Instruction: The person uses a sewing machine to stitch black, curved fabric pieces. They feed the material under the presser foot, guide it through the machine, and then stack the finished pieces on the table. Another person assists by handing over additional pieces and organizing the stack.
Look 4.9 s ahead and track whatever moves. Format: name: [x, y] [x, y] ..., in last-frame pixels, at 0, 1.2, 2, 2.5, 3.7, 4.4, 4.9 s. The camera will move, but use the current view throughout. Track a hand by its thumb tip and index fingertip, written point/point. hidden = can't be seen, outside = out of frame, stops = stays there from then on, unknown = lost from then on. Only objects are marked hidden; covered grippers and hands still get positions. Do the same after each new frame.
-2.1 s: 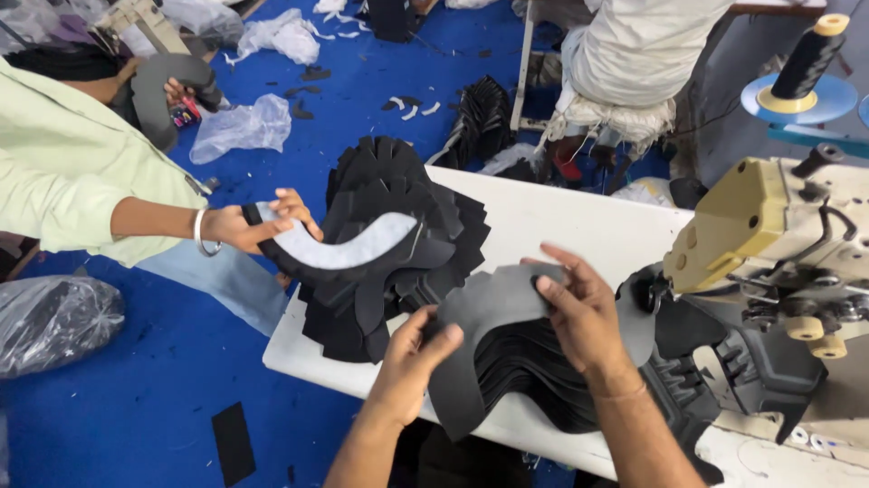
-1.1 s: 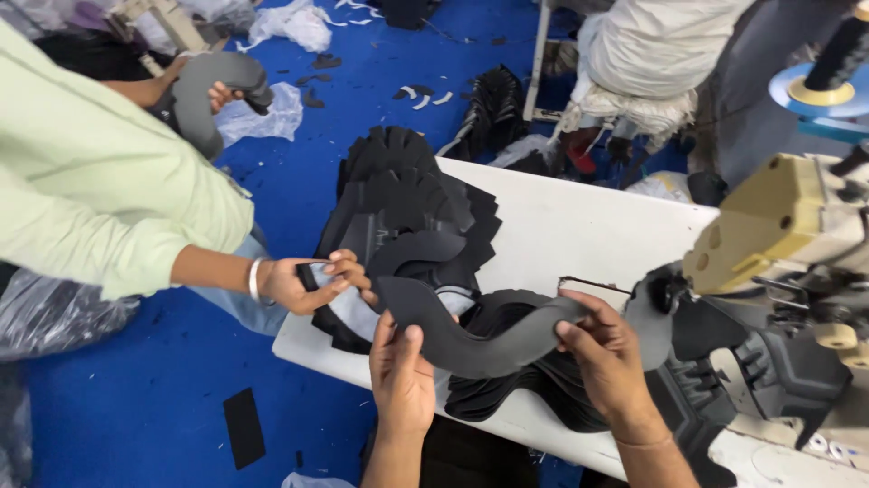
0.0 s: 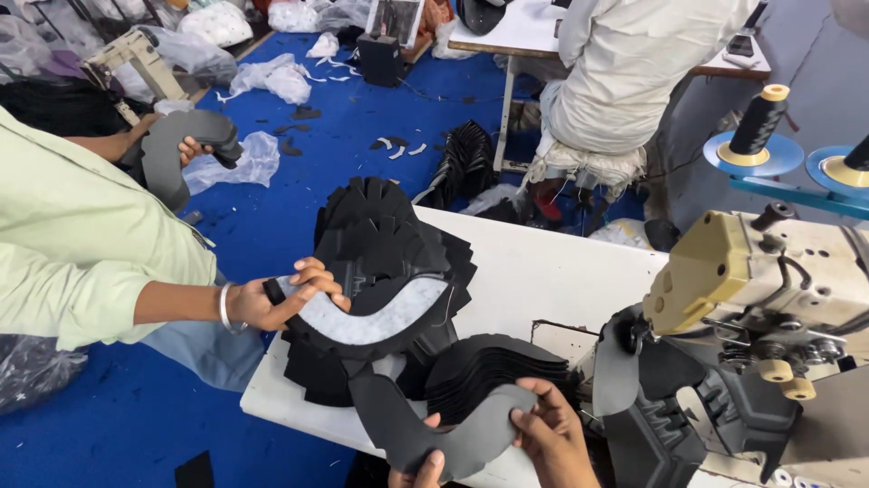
grey curved fabric piece: [445, 447] [440, 447] [414, 416] [434, 448] [362, 430] [377, 396] [390, 401]
stack of black curved pieces with white lining: [367, 332] [367, 332] [367, 332] [344, 459] [403, 371] [421, 388] [434, 410]
left hand: [441, 455]/[432, 435] [402, 411]/[418, 401] [321, 389]/[350, 408] [321, 405]/[346, 384] [324, 438]/[373, 400] [385, 428]/[423, 395] [392, 438]/[441, 414]
right hand: [517, 410]/[520, 383] [497, 460]/[483, 436] [482, 459]/[481, 427] [459, 470]/[457, 422] [452, 439]/[427, 388] [479, 479]/[437, 435] [476, 470]/[451, 445]

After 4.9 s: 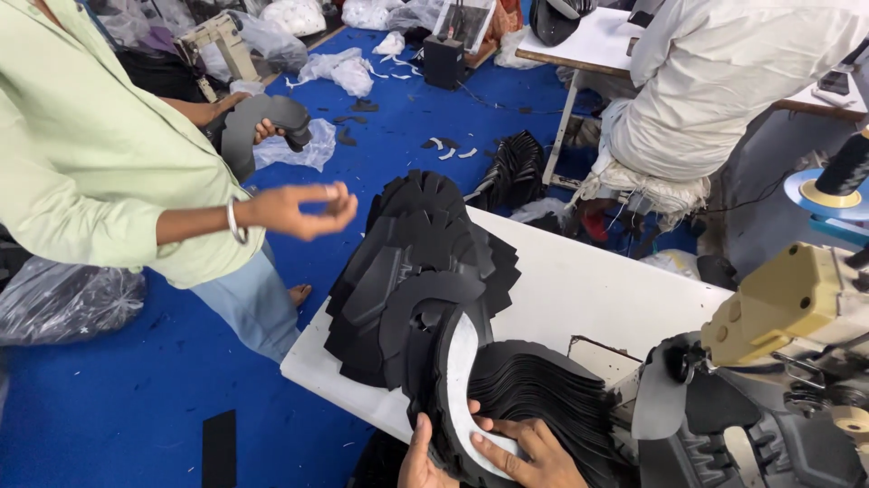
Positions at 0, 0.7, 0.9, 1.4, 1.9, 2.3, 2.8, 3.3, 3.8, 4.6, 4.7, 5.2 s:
grey curved fabric piece: [421, 380] [419, 380] [418, 382] [421, 379] [426, 400] [404, 397] [404, 342] [413, 237] [443, 287] hidden hidden hidden
stack of black curved pieces with white lining: [458, 400] [458, 401] [459, 403] [462, 401] [502, 375] [579, 355] [578, 360] [610, 362] [544, 376] [530, 403] [540, 357] [578, 280]
left hand: [418, 416]/[469, 402] [420, 417]/[472, 406] [429, 423]/[465, 401] [446, 427]/[461, 400] [406, 395]/[443, 373] [383, 390]/[414, 356] [369, 315]/[409, 293] [421, 255]/[414, 245] [410, 278]/[450, 298] [520, 443]/[532, 414] [524, 379]/[528, 352] [539, 291]/[551, 264]
right hand: [495, 465]/[474, 435] [485, 445]/[500, 419] [484, 445]/[498, 424] [496, 460]/[482, 443] [549, 447]/[550, 403] [587, 437]/[592, 391] [592, 446]/[596, 400] [619, 444]/[622, 403] [602, 432]/[604, 403] [549, 435]/[557, 367] [544, 378]/[566, 348] [603, 299]/[634, 287]

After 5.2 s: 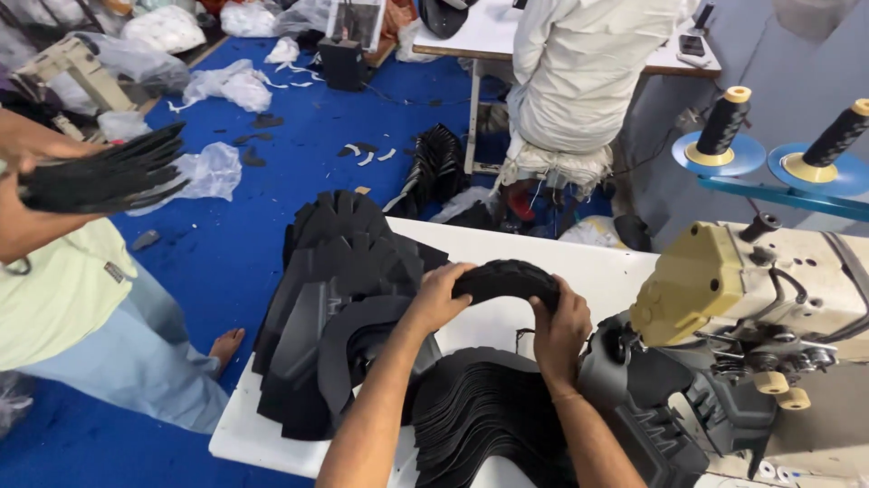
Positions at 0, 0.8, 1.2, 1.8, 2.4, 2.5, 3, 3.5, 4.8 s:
stack of black curved pieces with white lining: [506, 279] [509, 284] [511, 286] [450, 294] [504, 283] [512, 287] [508, 291] [433, 265] [459, 346]
left hand: [471, 300]/[476, 270] [479, 299]/[489, 248] [491, 300]/[488, 274] [418, 332]/[434, 304] [485, 309]/[481, 276] [496, 312]/[490, 283] [485, 310]/[487, 284] [437, 311]/[435, 284] [482, 402]/[476, 371]
right hand: [531, 296]/[558, 276] [515, 305]/[565, 268] [520, 301]/[561, 268] [475, 325]/[498, 267] [522, 294]/[537, 268] [532, 297]/[548, 277] [521, 308]/[546, 271] [517, 336]/[539, 297] [515, 279]/[511, 266]

